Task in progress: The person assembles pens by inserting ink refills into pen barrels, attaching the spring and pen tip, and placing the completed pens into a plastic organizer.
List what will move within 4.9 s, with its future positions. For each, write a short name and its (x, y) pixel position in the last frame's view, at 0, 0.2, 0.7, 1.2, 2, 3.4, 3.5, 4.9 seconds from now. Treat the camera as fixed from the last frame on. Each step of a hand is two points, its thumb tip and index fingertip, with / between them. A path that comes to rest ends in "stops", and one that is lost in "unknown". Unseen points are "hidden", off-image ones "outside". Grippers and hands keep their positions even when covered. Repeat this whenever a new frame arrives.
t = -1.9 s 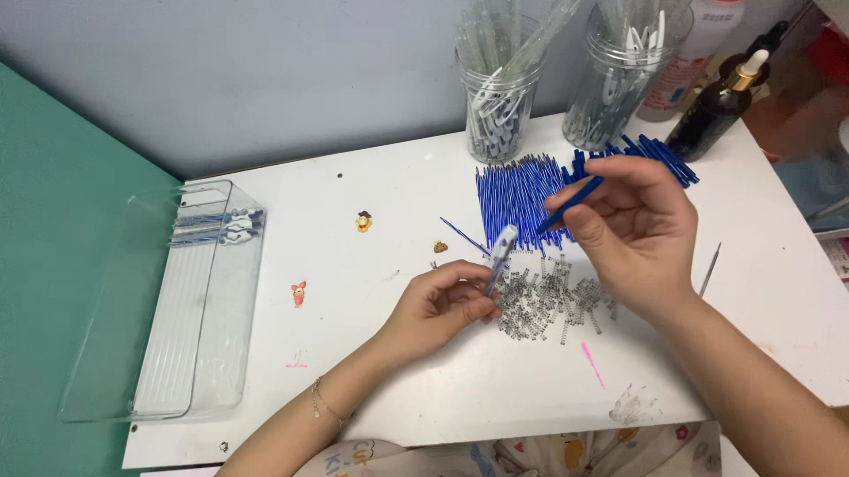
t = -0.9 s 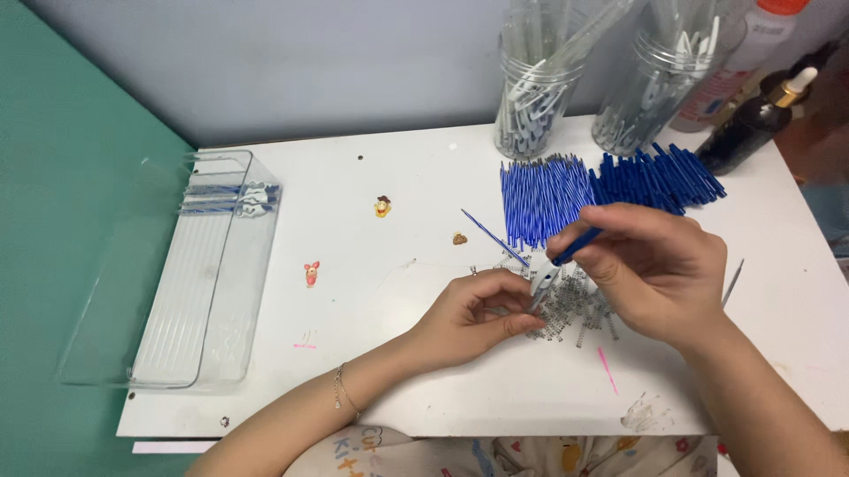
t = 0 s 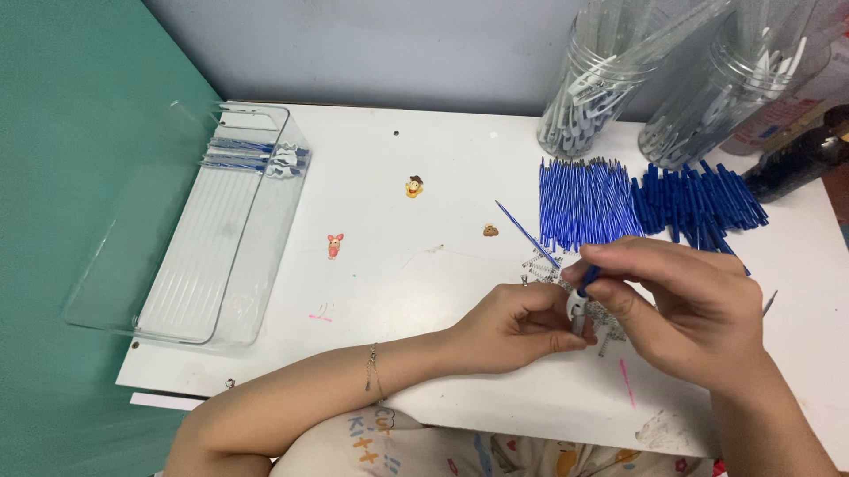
clear pen barrel with white clip: (578, 313) (574, 305) (575, 302) (572, 297) (239, 164) hidden hidden hidden
dark blue pen plunger: (589, 277) (586, 267) (587, 266) (578, 260) hidden hidden hidden hidden
left hand: (577, 343)/(556, 337) (574, 342)/(558, 335) (575, 343)/(570, 328) (574, 341)/(566, 327) (189, 180)/(215, 183) (496, 53)/(479, 9) (574, 60)/outside outside
right hand: (594, 284)/(590, 253) (591, 277)/(589, 246) (595, 273)/(582, 248) (590, 269)/(572, 243) (590, 278)/(592, 219) (574, 287)/(568, 236) (575, 286)/(568, 235) (595, 261)/(582, 211)

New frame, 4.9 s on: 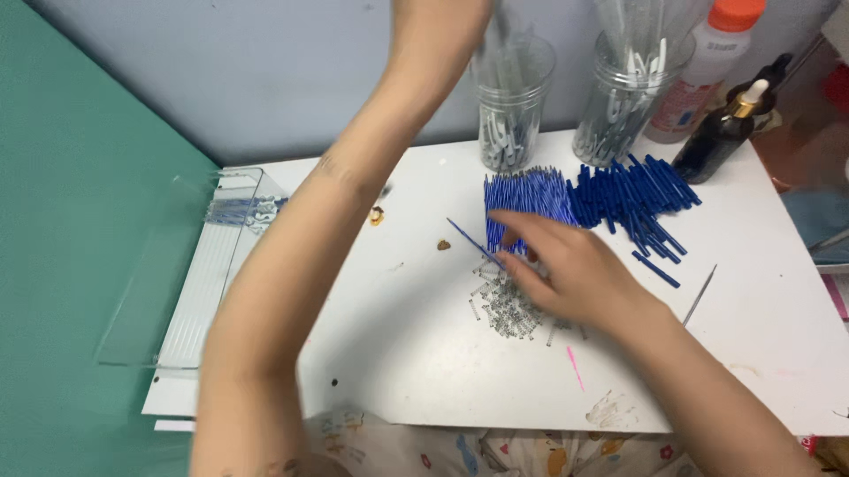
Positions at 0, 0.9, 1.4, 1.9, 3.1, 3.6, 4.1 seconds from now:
bunch of clear pen barrels: (494, 33) (373, 256) (365, 256) (392, 241) stops
blue ink refill: (475, 244) (474, 245) (481, 231) (502, 214) (493, 223) (493, 208) (467, 239)
small metal spring: hidden hidden hidden (472, 264) (459, 218) (463, 195) (434, 228)
left hand: (468, 13)/outside (433, 249)/(397, 214) (442, 248)/(401, 215) (473, 260)/(471, 260) (428, 233)/(431, 214) (404, 251)/(390, 261) (331, 209)/(342, 202)
right hand: (506, 252)/(490, 211) (487, 266)/(489, 257) (501, 247)/(504, 241) (537, 215)/(537, 212) (522, 229)/(516, 225) (526, 221)/(521, 219) (497, 249)/(495, 251)

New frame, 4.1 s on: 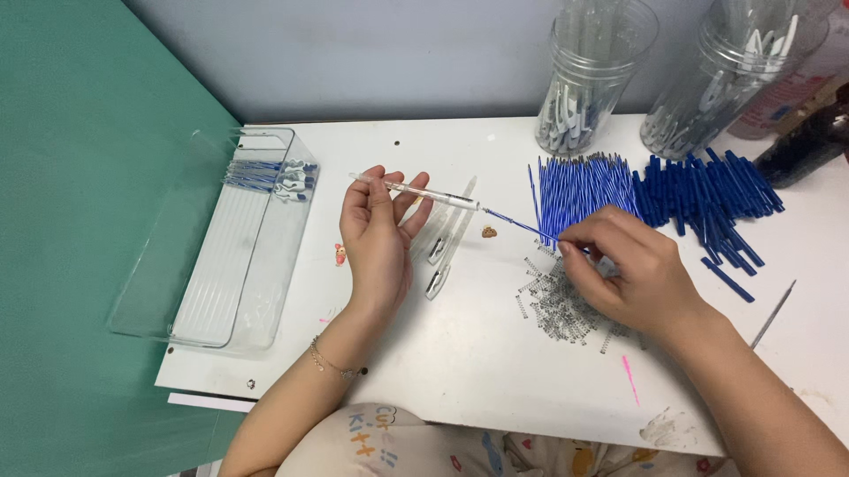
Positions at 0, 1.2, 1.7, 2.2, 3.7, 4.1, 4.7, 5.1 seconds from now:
blue ink refill: (527, 228) (444, 197) (474, 209) (497, 219) (502, 228) (503, 229) (507, 227) (537, 245)
clear pen barrel with white clip: (417, 192) (452, 194) (483, 206) (505, 219) (512, 230) (514, 231) (521, 229) (553, 244)
dark blue pen plunger: (727, 280) (727, 280) (709, 276) (628, 222) (598, 234) (596, 234) (604, 234) (644, 236)
left hand: (374, 181)/(384, 173) (422, 202)/(429, 197) (444, 218)/(448, 214) (456, 218)/(446, 221) (466, 219)/(453, 220) (469, 222)/(456, 227) (470, 221)/(453, 224) (496, 244)/(505, 242)
right hand: (567, 243)/(563, 245) (737, 249)/(743, 250) (734, 299)/(749, 301) (639, 229)/(639, 213) (623, 237)/(610, 232) (618, 237)/(604, 233) (633, 234)/(618, 231) (643, 236)/(638, 234)

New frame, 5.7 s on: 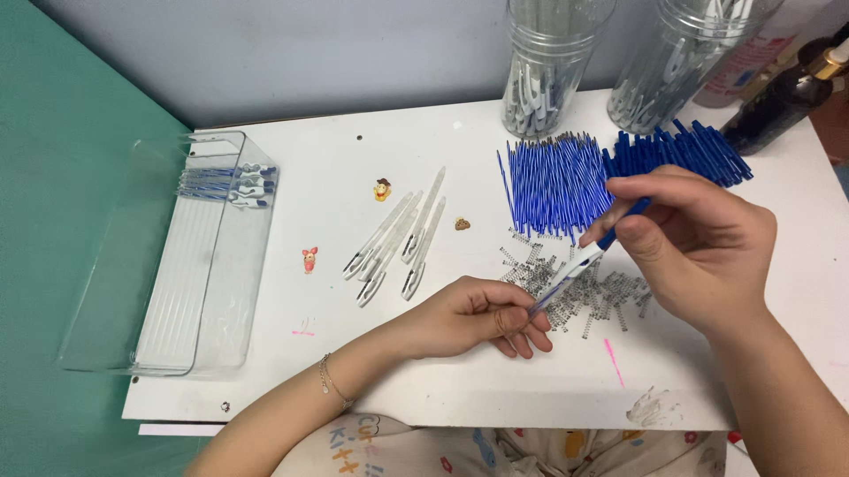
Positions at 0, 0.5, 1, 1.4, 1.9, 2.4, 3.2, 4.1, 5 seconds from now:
clear pen barrel with white clip: (560, 282) (563, 279) (564, 286) (558, 285) (525, 296) (529, 288) (523, 277) (151, 188) (224, 190)
dark blue pen plunger: (624, 223) (621, 221) (611, 247) (602, 243) (506, 244) (517, 228) (520, 229) hidden hidden
left hand: (526, 316)/(546, 325) (529, 317)/(546, 331) (530, 313)/(546, 316) (528, 314)/(544, 321) (532, 308)/(555, 322) (535, 305)/(556, 316) (531, 302)/(549, 314) (47, 246)/(88, 209) (180, 213)/(191, 194)
right hand: (621, 222)/(613, 190) (611, 209)/(610, 194) (595, 237)/(601, 223) (584, 241)/(584, 227) (492, 257)/(489, 223) (501, 238)/(506, 209) (522, 224)/(514, 217) (518, 212)/(505, 176) (502, 243)/(484, 203)

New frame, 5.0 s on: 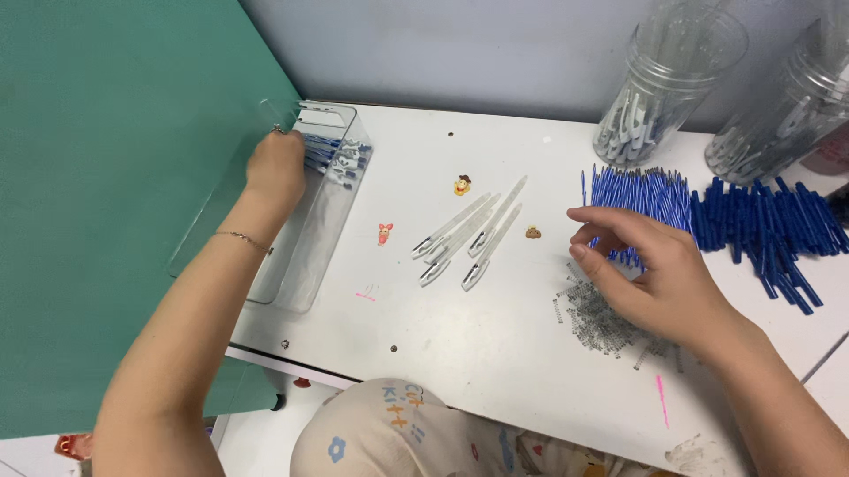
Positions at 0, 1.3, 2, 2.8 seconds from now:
clear pen barrel with white clip: (318, 159) (325, 177) stops
clear pen barrel with white clip: (492, 248) (575, 178) (577, 176) (554, 218)
blue ink refill: hidden hidden (549, 233) (563, 260)
small metal spring: hidden (575, 277) (619, 210) (596, 220)
left hand: (279, 171)/(292, 156) (556, 200)/(551, 195) (577, 196)/(552, 211) (573, 247)/(574, 251)
right hand: (580, 256)/(571, 216) (583, 275)/(581, 275) (629, 214)/(621, 197) (611, 209)/(606, 197)

